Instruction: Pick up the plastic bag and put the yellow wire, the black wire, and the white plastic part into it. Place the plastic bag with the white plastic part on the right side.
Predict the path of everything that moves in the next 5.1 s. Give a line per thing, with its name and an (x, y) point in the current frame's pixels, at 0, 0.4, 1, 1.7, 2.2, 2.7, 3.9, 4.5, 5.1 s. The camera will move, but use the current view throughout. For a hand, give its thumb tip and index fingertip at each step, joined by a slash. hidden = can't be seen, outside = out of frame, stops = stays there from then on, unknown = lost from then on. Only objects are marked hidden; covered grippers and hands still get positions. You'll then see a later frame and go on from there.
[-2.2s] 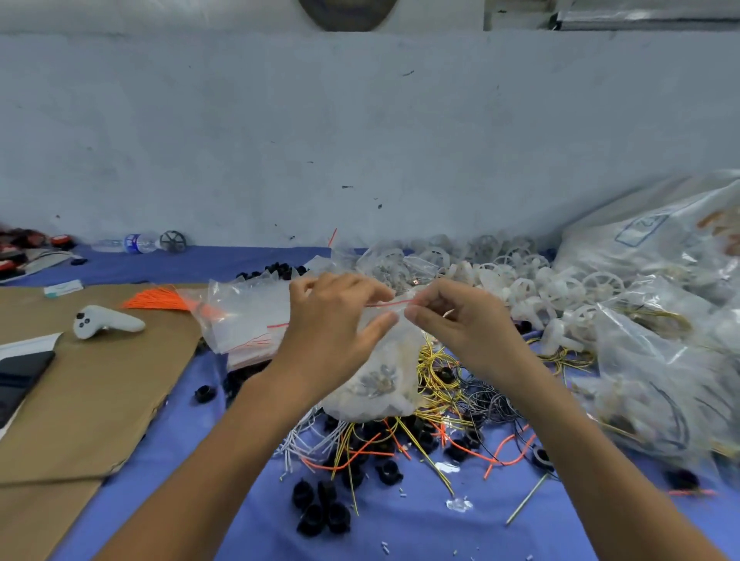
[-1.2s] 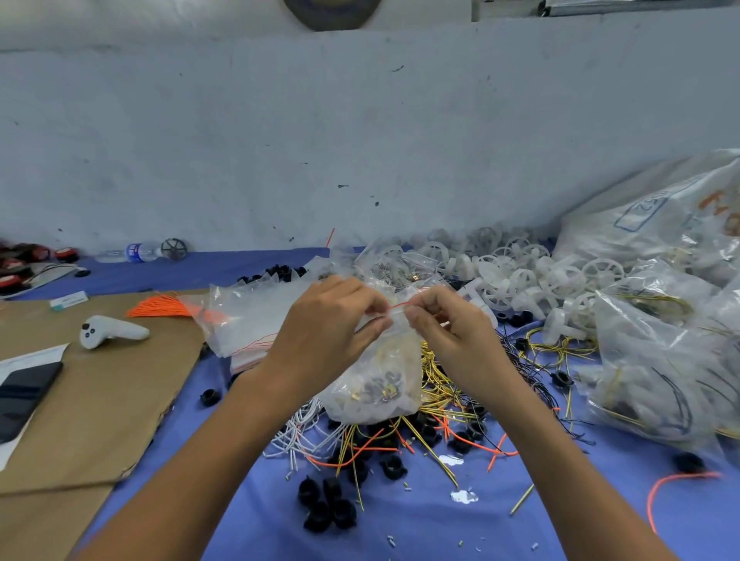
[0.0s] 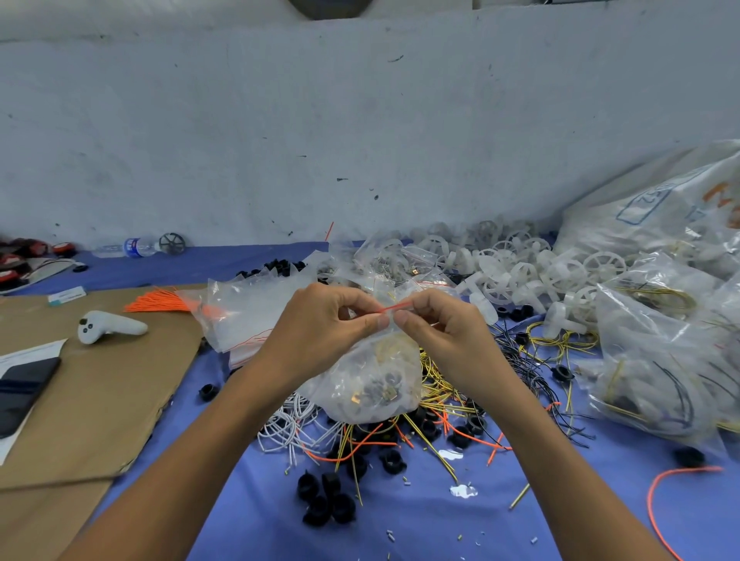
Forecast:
clear zip bag filled with parts: (368, 370) (368, 374) (370, 350) (346, 349) (362, 306) (452, 377) hidden hidden (598, 342)
left hand: (392, 319)/(388, 317) (392, 315)/(386, 321) (338, 303)/(334, 305) (290, 337)/(292, 334) (386, 340)/(383, 324) (444, 405)/(433, 374) unknown
right hand: (398, 314)/(392, 314) (396, 315)/(390, 318) (412, 289)/(408, 294) (392, 279)/(384, 285) (409, 266)/(396, 262) (463, 418)/(458, 371) unknown

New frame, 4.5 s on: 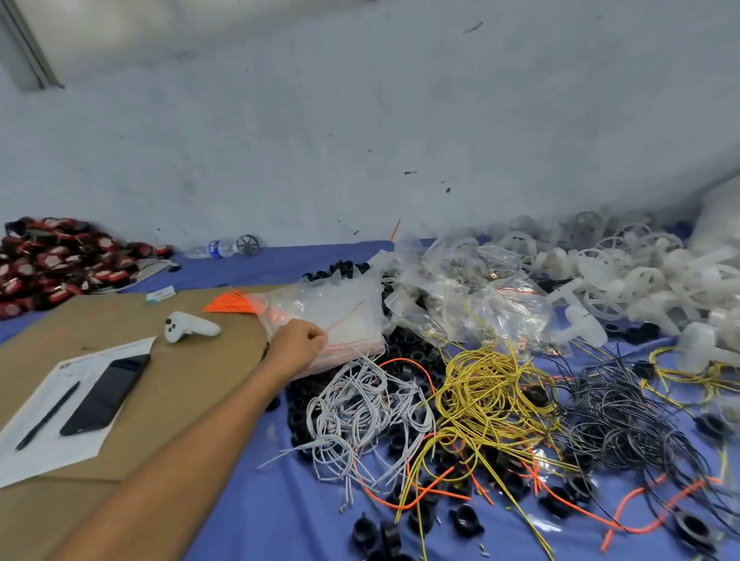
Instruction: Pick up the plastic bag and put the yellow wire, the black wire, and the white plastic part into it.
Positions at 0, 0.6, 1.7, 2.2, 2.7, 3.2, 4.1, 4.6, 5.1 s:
clear zip bag with red seal line: hidden hidden (386, 407) (366, 414) (347, 420) (350, 418) (353, 414) (354, 413) (374, 428)
coiled yellow wire: hidden hidden hidden hidden hidden hidden (571, 288) (431, 480) (386, 407)

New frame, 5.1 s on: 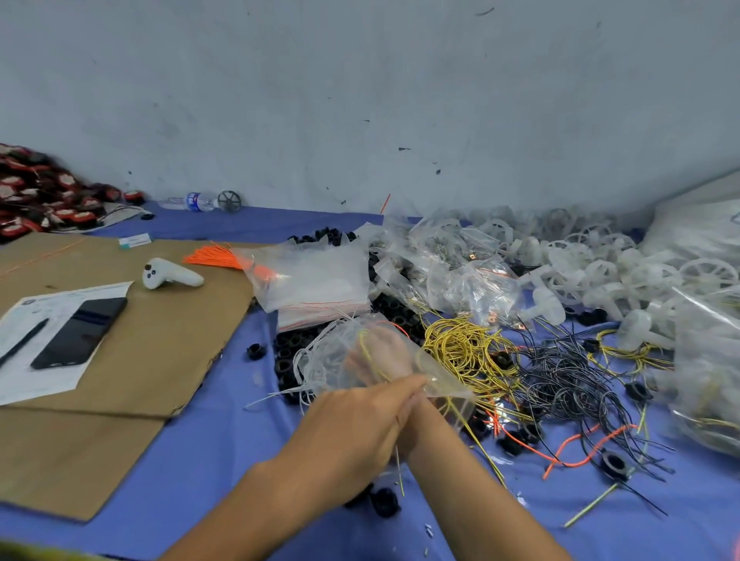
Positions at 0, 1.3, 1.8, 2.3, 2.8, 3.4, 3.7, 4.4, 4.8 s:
clear zip bag with red seal line: (376, 364) (381, 379) (382, 379) (368, 362) (362, 352) (306, 227) (284, 261) (353, 362) (342, 365)
coiled yellow wire: (376, 356) (355, 347) (354, 348) (346, 351) (323, 319) (298, 283) (271, 321) (307, 374) (305, 376)
coiled black wire: hidden (566, 376) (582, 318) hidden hidden hidden hidden hidden hidden
coiled white wire: hidden hidden hidden hidden hidden (327, 371) (320, 369) (341, 365) (353, 363)
left hand: (417, 399)/(435, 368) (377, 369)/(392, 340) (383, 367)/(395, 342) (409, 386)/(422, 351) (375, 327)/(387, 304) (266, 162)/(284, 170) (246, 186)/(266, 191) (415, 372)/(423, 343) (379, 422)/(410, 385)
right hand: (413, 387)/(419, 372) (577, 379)/(576, 382) (593, 317)/(582, 307) (397, 388)/(386, 389) (374, 357)/(357, 352) (331, 376)/(332, 378) (329, 366)/(342, 377) (418, 384)/(402, 393) (384, 405)/(384, 399)

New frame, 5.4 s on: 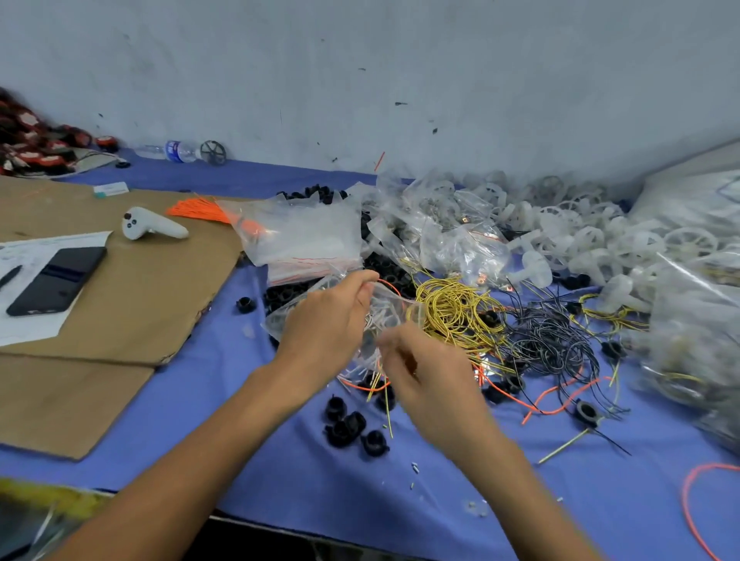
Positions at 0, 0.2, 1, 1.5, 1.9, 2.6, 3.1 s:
clear zip bag with red seal line: (353, 324) (365, 326) (340, 308) (330, 309) (345, 317) (376, 312) (372, 314)
black plastic ring: (375, 443) (372, 444) (396, 346) hidden hidden hidden hidden
left hand: (371, 281)/(380, 270) (372, 280)/(381, 271) (380, 298)/(387, 279) (378, 299)/(388, 276) (374, 289)/(384, 273) (368, 284)/(378, 266) (369, 304)/(379, 291)
right hand: (387, 352)/(375, 348) (377, 427)/(384, 418) (400, 348)/(390, 350) (365, 331)/(350, 312) (380, 318)/(351, 314) (598, 275)/(602, 247) (610, 264)/(602, 255)

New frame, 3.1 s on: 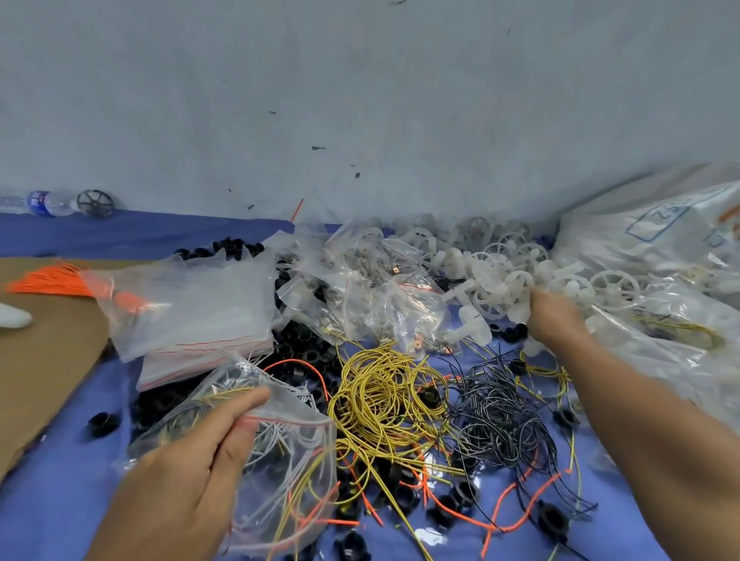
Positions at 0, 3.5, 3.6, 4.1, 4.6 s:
clear zip bag with red seal line: (260, 457) (202, 470) (213, 475) (239, 466) (217, 419)
white plastic wheel parts: (539, 330) (187, 451) (183, 444) (226, 441) (217, 419)
left hand: (253, 444)/(272, 414) (290, 459)/(305, 404) (276, 445)/(293, 396) (214, 389)/(245, 383) (188, 333)/(220, 329)
right hand: (547, 314)/(537, 303) (283, 551)/(249, 548) (315, 549)/(292, 538) (430, 431)/(419, 425) (473, 331)/(462, 318)

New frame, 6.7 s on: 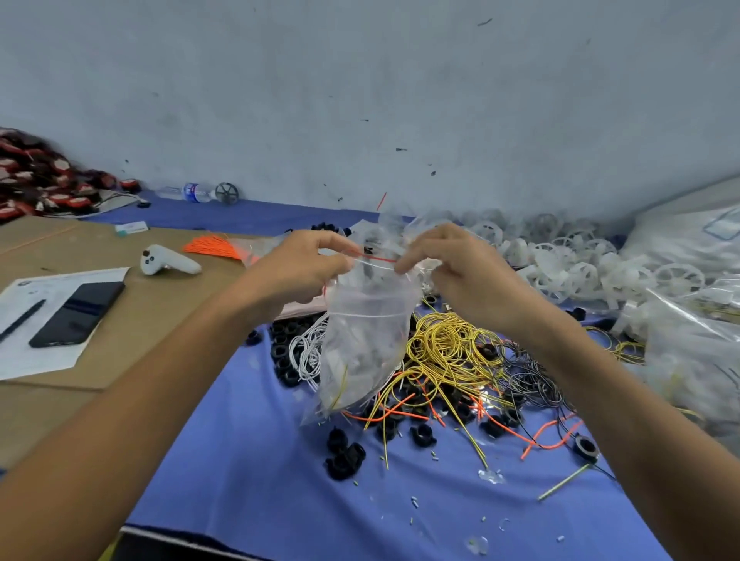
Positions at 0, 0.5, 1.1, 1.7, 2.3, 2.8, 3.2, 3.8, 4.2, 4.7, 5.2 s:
clear zip bag with red seal line: (364, 335) (352, 336) (380, 253) (390, 236) (406, 338) (411, 346) (406, 346) (404, 344) stops
coiled yellow wire: (339, 387) (324, 385) (375, 312) (383, 301) (443, 345) (440, 351) (434, 351) (437, 347) (435, 345) stops
coiled black wire: hidden hidden (411, 320) (411, 303) (402, 402) (397, 406) (396, 406) (399, 402) (399, 403) (401, 399) (404, 398)
black plastic ring: hidden hidden (367, 340) (371, 318) hidden hidden hidden hidden hidden hidden hidden
white plastic wheel parts: (364, 359) (356, 364) (376, 288) (391, 274) (401, 364) (400, 367) (395, 368) stops
small clear packet of metal hardware: (387, 272) (356, 318) (376, 267) (390, 257) (397, 347) (393, 356) (389, 358) (391, 355) stops
left hand: (351, 259)/(362, 254) (336, 343)/(329, 315) (302, 135)/(294, 152) (325, 115)/(320, 124) (355, 278)/(358, 269) (369, 275)/(353, 261) (365, 273)/(367, 271) (377, 276)/(375, 277) (393, 282)/(391, 276) (403, 274)/(401, 274) (412, 271)/(413, 272)
right hand: (443, 272)/(393, 270) (389, 301)/(402, 303) (409, 121)/(431, 135) (440, 94)/(455, 111) (453, 293)/(459, 284) (366, 279)/(381, 280) (385, 279)/(394, 282) (399, 279)/(407, 278) (404, 281)/(413, 283) (434, 279)/(439, 278) (455, 278)/(457, 278)

